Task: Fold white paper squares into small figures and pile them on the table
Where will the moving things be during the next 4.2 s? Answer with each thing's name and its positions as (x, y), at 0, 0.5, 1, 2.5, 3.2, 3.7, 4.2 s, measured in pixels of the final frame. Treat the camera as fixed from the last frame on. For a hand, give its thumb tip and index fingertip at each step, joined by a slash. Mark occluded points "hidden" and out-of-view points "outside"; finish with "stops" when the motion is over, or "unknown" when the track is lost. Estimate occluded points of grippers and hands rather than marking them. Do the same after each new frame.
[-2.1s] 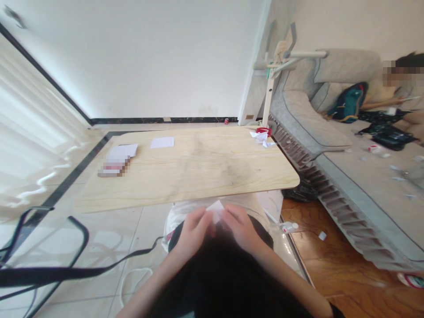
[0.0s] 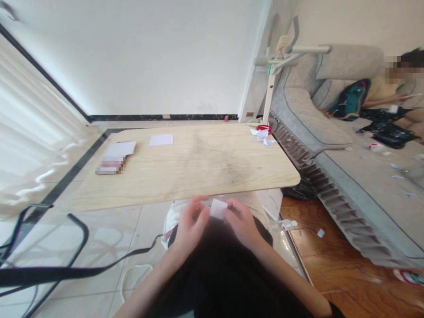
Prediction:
left hand: (208, 209)/(210, 202) (213, 207)/(214, 220) (213, 209)/(213, 221) (216, 209)/(215, 222) (214, 211)/(211, 229) (225, 222)/(220, 237) (221, 222)/(217, 236)

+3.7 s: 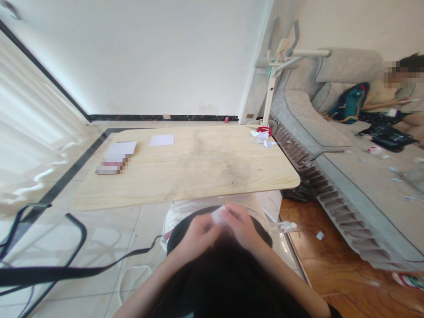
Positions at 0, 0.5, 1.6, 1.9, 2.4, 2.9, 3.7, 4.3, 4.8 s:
small folded white paper: (219, 215) (219, 216) (220, 216) (221, 218) (217, 207) (215, 207) (215, 207) (216, 206) (219, 205)
left hand: (225, 223)/(220, 238) (221, 223)/(217, 237) (221, 219)/(216, 237) (223, 220)/(216, 238) (216, 212)/(213, 227) (212, 209)/(210, 227) (218, 212)/(214, 229) (219, 214)/(217, 225) (220, 213)/(219, 218)
right hand: (220, 210)/(225, 223) (220, 211)/(223, 219) (222, 209)/(228, 222) (223, 208)/(227, 222) (221, 209)/(224, 218) (222, 208)/(224, 217) (224, 207)/(224, 216) (224, 205)/(225, 214) (224, 204)/(224, 212)

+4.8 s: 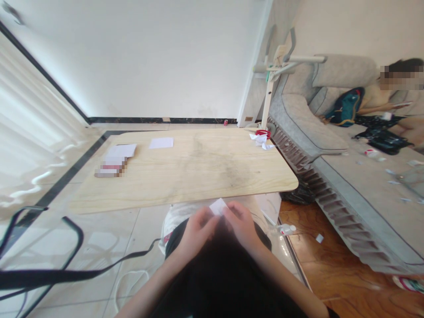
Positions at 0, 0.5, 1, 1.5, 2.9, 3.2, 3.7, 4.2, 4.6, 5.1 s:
left hand: (219, 216)/(218, 221) (213, 212)/(212, 222) (219, 217)/(218, 213) (218, 216)/(216, 206) (213, 216)/(215, 201) (215, 216)/(215, 203) (213, 214)/(218, 212) (212, 213)/(212, 207) (212, 213)/(212, 214) (213, 219)/(212, 213)
right hand: (223, 207)/(223, 215) (220, 211)/(220, 212) (221, 211)/(221, 210) (220, 217)/(214, 208) (220, 211)/(219, 211) (222, 209)/(220, 211) (221, 212)/(220, 211) (220, 212)/(220, 213) (220, 214)/(221, 202) (218, 216)/(216, 205)

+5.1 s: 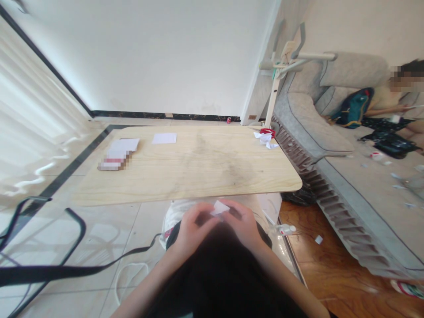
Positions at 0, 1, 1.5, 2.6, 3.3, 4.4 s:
left hand: (215, 217)/(214, 211) (211, 214)/(212, 213) (213, 216)/(214, 217) (219, 216)/(220, 211) (217, 213)/(219, 219) (218, 213)/(218, 220)
right hand: (220, 213)/(219, 203) (222, 214)/(221, 201) (222, 213)/(220, 203) (223, 209)/(223, 208) (222, 209)/(220, 215) (223, 209)/(226, 222)

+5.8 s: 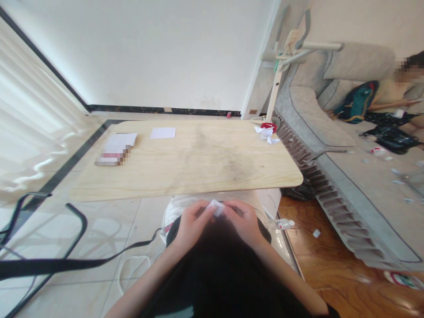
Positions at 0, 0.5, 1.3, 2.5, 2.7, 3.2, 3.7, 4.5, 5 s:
small folded white paper: (216, 208) (215, 207) (215, 208) (219, 207) (219, 207) (219, 207) (219, 209) (225, 212) (225, 213)
left hand: (214, 206)/(216, 209) (214, 205)/(216, 210) (213, 205)/(215, 208) (217, 204)/(219, 208) (216, 205)/(219, 210) (217, 205)/(219, 212) (216, 206)/(218, 217) (222, 211)/(220, 226) (219, 212)/(215, 228)
right hand: (223, 208)/(219, 206) (223, 206)/(219, 208) (222, 208)/(220, 207) (224, 206)/(223, 209) (222, 206)/(219, 207) (222, 205)/(222, 208) (220, 206)/(222, 216) (220, 213)/(222, 222) (221, 213)/(226, 226)

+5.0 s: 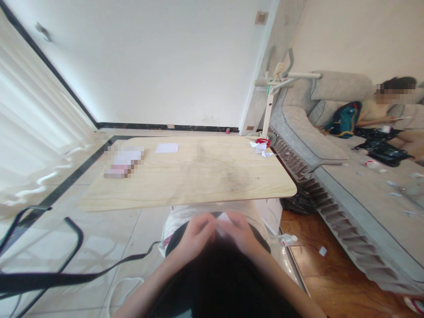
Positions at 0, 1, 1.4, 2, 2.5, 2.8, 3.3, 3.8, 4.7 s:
small folded white paper: (223, 222) (218, 221) (217, 221) (220, 232) (218, 224) (220, 224) (216, 222) (215, 223) (218, 225)
left hand: (217, 220)/(214, 237) (211, 219)/(209, 238) (213, 219)/(212, 235) (220, 223)/(215, 243) (213, 220)/(209, 241) (215, 220)/(210, 240) (210, 220)/(207, 238) (211, 218)/(209, 236) (222, 228)/(218, 245)
right hand: (219, 221)/(224, 235) (221, 219)/(220, 235) (222, 220)/(224, 236) (220, 220)/(221, 226) (218, 219)/(221, 228) (217, 220)/(221, 229) (219, 218)/(221, 229) (220, 221)/(225, 233) (221, 217)/(226, 227)

